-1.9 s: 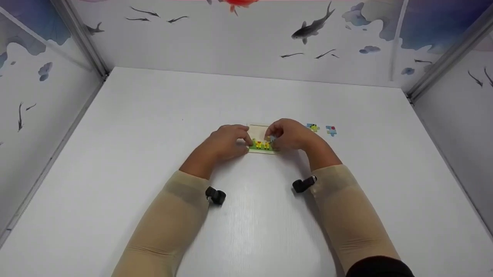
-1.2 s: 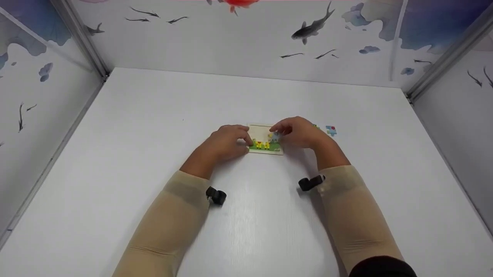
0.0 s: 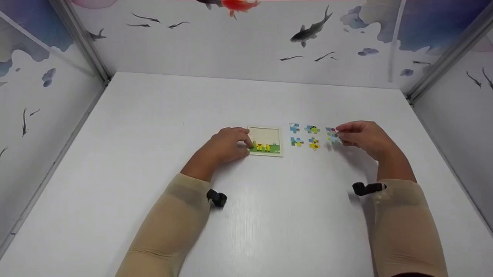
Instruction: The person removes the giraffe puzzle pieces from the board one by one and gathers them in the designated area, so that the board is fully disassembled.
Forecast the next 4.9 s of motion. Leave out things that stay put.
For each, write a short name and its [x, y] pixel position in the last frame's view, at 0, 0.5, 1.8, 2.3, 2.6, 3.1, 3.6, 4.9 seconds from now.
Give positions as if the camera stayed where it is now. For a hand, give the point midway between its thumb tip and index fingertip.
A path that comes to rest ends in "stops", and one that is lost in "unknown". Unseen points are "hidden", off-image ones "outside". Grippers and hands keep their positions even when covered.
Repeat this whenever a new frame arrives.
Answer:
right hand: [338, 134] [337, 140] [305, 130] [268, 134] [260, 138] [260, 145] stops

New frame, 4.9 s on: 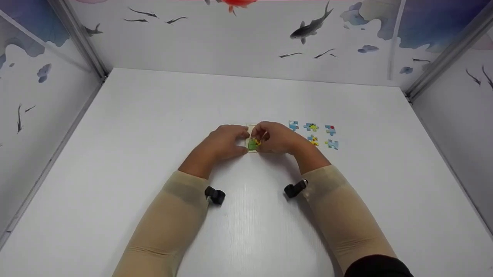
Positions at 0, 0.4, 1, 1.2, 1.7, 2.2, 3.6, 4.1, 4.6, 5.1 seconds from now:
green corner puzzle piece with yellow spot: [253, 144] [255, 141] [290, 145] [295, 150] [297, 154] stops
right hand: [260, 144] [263, 135] [296, 142] [301, 147] [303, 151] [302, 150] [266, 148] [266, 148] [268, 145] [272, 139]

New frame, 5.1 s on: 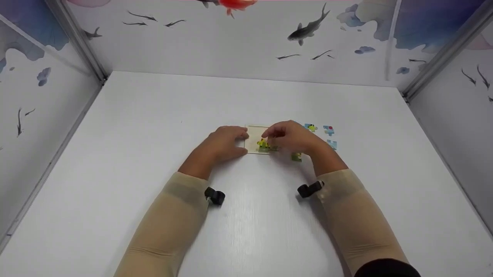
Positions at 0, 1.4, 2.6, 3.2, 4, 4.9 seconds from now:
puzzle piece with yellow giraffe legs: [264, 144] [315, 156] stops
green grass corner puzzle piece: [273, 148] [273, 148] [273, 148] [273, 146] [273, 145] [299, 140]
right hand: [271, 140] [319, 150] [279, 139] [276, 147] [275, 143] [304, 136]

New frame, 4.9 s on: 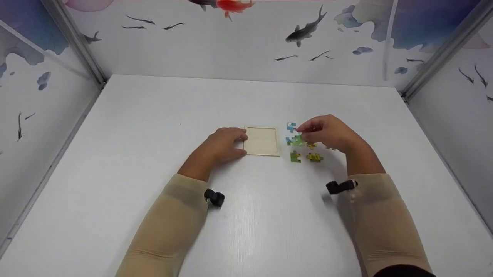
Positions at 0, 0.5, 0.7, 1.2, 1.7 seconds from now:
green grass corner puzzle piece: [298, 141] [330, 152] [331, 156] stops
right hand: [303, 136] [333, 148] [335, 150] [336, 151] [333, 143]

